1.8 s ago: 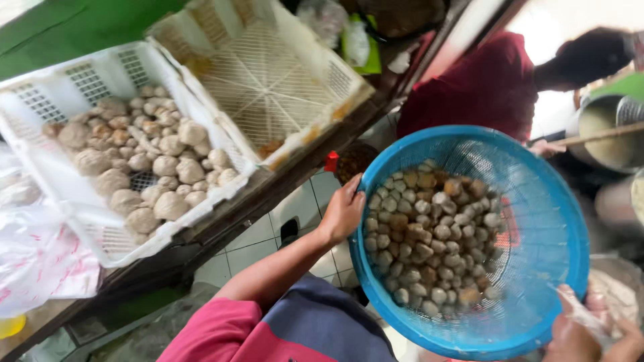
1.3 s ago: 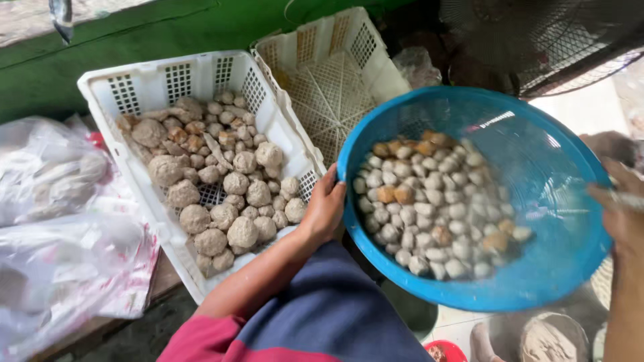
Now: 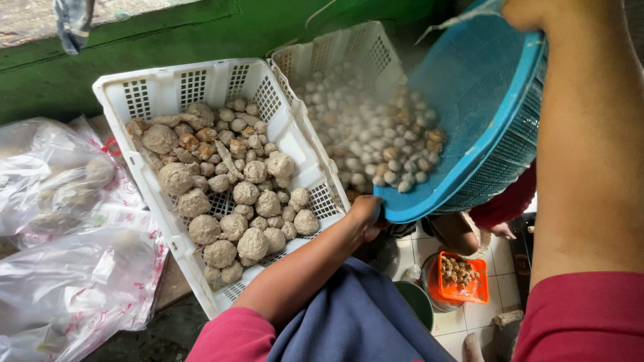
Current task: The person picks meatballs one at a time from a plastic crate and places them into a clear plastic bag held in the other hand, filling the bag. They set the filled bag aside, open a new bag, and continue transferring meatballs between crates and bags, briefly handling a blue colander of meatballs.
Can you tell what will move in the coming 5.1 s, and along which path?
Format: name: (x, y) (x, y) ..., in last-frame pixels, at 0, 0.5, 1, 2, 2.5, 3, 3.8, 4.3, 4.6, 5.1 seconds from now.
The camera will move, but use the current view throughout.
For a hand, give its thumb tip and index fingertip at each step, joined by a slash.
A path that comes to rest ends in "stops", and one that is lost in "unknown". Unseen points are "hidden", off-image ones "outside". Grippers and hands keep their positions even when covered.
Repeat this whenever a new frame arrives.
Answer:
blue plastic colander: (463, 126) (466, 135) (493, 171) (398, 358) (414, 325) (414, 325) hidden hidden hidden hidden
batch of small meatballs: (374, 133) (347, 127) stops
clear plastic bag: (70, 287) (70, 287) (70, 287) (70, 287) (70, 287) (70, 287) (70, 287) (25, 277) (92, 262) (115, 263)
left hand: (388, 194)/(395, 195) (405, 199)/(416, 204) (388, 228)/(382, 209) (327, 310)/(324, 301) (306, 307)/(306, 294) (246, 323)/(245, 307) (24, 330)/outside (18, 341)/outside (103, 321)/(73, 313) (103, 313)/(90, 320)

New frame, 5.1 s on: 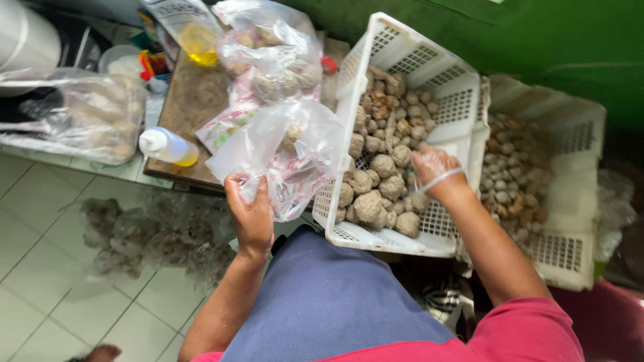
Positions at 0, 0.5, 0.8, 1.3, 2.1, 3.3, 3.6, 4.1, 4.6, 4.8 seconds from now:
large meatball: (293, 134) (290, 137) (288, 140) (264, 141) (284, 136) hidden hidden hidden hidden hidden
large meatball: hidden (412, 171) (364, 190) (324, 174) (266, 151) (263, 155) (262, 157) (262, 156) hidden hidden
large meatball: hidden hidden hidden hidden hidden hidden hidden hidden (378, 187) (317, 186)
left hand: (264, 180)/(252, 178) (260, 186)/(252, 183) (257, 185)/(249, 181) (240, 169)/(239, 159) (251, 187)/(255, 185) (233, 184)/(243, 189) (235, 190)/(245, 193) (236, 194)/(247, 195) (246, 185)/(256, 185) (248, 186)/(259, 185)
right hand: (421, 169)/(416, 159) (415, 174)/(410, 159) (373, 196)/(344, 173) (288, 127)/(301, 100) (357, 221)/(360, 197) (353, 156)/(351, 146) (339, 206)/(329, 191) (350, 205)/(338, 196) (363, 203)/(353, 172) (324, 190)/(307, 169)

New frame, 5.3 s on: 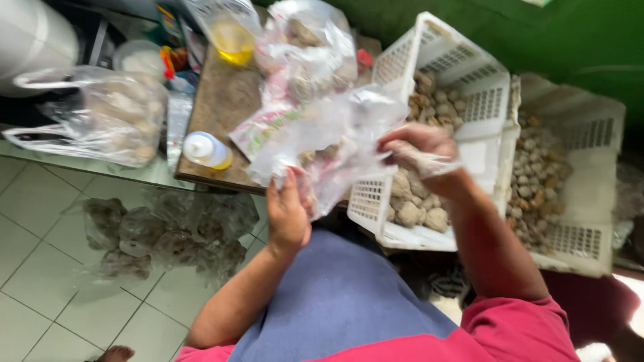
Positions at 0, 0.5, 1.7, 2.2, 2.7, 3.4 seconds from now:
clear plastic bag: (324, 146) (317, 146) (315, 142) (315, 146) (312, 152) (312, 142)
large meatball: (336, 169) (308, 152) hidden hidden hidden hidden
large meatball: hidden (385, 187) (307, 158) (307, 157) (304, 156) hidden
left hand: (286, 173)/(297, 175) (293, 181)/(306, 184) (276, 181)/(292, 180) (270, 185)/(288, 189) (285, 191)/(298, 187) (297, 175)/(308, 174)
right hand: (387, 147)/(383, 142) (382, 201)/(389, 177) (412, 144)/(414, 139) (376, 198)/(365, 186) (387, 197)/(378, 174) (405, 190)/(408, 182)

